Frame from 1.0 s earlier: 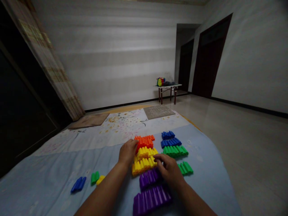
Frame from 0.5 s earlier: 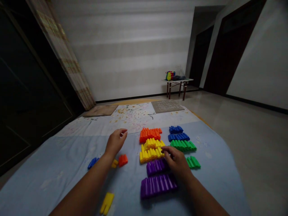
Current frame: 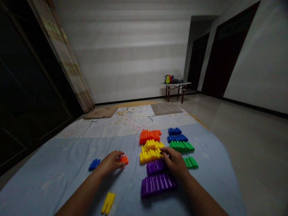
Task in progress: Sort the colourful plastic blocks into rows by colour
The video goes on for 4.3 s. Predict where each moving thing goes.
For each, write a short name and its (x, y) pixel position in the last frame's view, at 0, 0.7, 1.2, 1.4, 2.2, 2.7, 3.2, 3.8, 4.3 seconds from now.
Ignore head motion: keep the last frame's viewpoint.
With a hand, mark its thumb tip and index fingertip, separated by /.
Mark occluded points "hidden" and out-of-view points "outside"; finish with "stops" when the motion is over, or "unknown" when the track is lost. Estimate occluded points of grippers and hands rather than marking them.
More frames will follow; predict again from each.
small orange plastic block: (124, 160) (127, 153) (145, 134) (149, 133) (150, 132) hidden hidden hidden hidden
small yellow plastic block: (108, 203) (108, 203) (108, 203) (108, 203) (108, 203) (108, 203) (108, 203) (118, 180) (124, 170)
left hand: (125, 164)/(124, 155) (127, 157)/(126, 150) (147, 137)/(146, 129) (151, 136)/(150, 129) (152, 135)/(152, 130) (129, 141)/(129, 138) (105, 178)/(104, 173) (120, 184)/(122, 171) (127, 169)/(125, 170)

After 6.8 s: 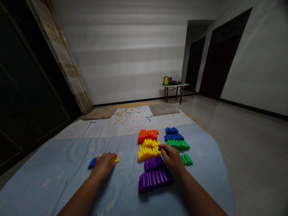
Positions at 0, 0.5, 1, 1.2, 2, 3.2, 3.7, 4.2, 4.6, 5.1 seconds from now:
small yellow plastic block: (116, 160) (123, 162) (141, 149) (150, 149) hidden hidden hidden hidden hidden hidden
small green plastic block: (106, 160) (106, 160) (106, 160) (106, 160) (106, 160) (126, 157) (126, 161) stops
small blue plastic block: (93, 163) (93, 163) (93, 163) (93, 163) (93, 163) (122, 159) (119, 160) stops
left hand: (115, 162)/(117, 158) (125, 166)/(124, 155) (140, 154)/(138, 142) (152, 153)/(151, 140) (136, 149)/(136, 144) (128, 161)/(126, 154) (92, 163)/(92, 159) (86, 166)/(83, 163) (90, 167)/(91, 164) (100, 161)/(102, 158)

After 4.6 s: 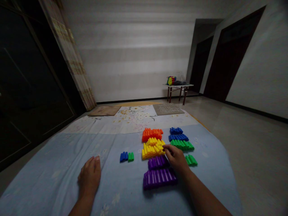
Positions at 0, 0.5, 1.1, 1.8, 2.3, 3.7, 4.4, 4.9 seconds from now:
small green plastic block: (131, 157) (131, 157) (132, 154) (145, 146) (179, 151) (186, 139) hidden hidden
left hand: (96, 160)/(97, 158) (107, 155)/(108, 153) (131, 158)/(133, 152) (144, 150)/(144, 140) (177, 157)/(177, 148) (184, 143)/(183, 137) (139, 136)/(137, 133) (124, 160)/(125, 151)
right hand: (166, 150)/(162, 148) (166, 150)/(162, 147) (164, 150)/(158, 147) (200, 138)/(196, 136) (199, 146)/(195, 142) (197, 145)/(193, 142) (197, 146)/(194, 144) (197, 148)/(194, 145)

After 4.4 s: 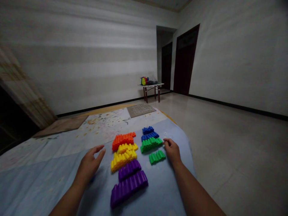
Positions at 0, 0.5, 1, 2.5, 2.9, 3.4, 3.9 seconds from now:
small blue plastic block: (93, 178) (89, 179) (111, 159) (147, 127) hidden hidden hidden
left hand: (106, 149)/(105, 146) (90, 184)/(92, 172) (112, 165)/(110, 155) (147, 130)/(146, 125) (145, 123)/(142, 119) (93, 162)/(96, 161) (86, 192)/(92, 189)

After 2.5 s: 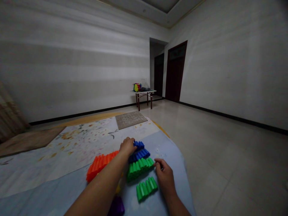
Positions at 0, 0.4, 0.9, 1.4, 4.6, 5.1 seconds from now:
left hand: (135, 148)/(135, 141) (133, 141)/(131, 135) outside/(54, 208) outside unknown
right hand: (157, 163)/(154, 161) (157, 162)/(155, 161) (157, 164)/(155, 161) (156, 167)/(153, 161) (142, 215)/(143, 211) (145, 215)/(142, 211)

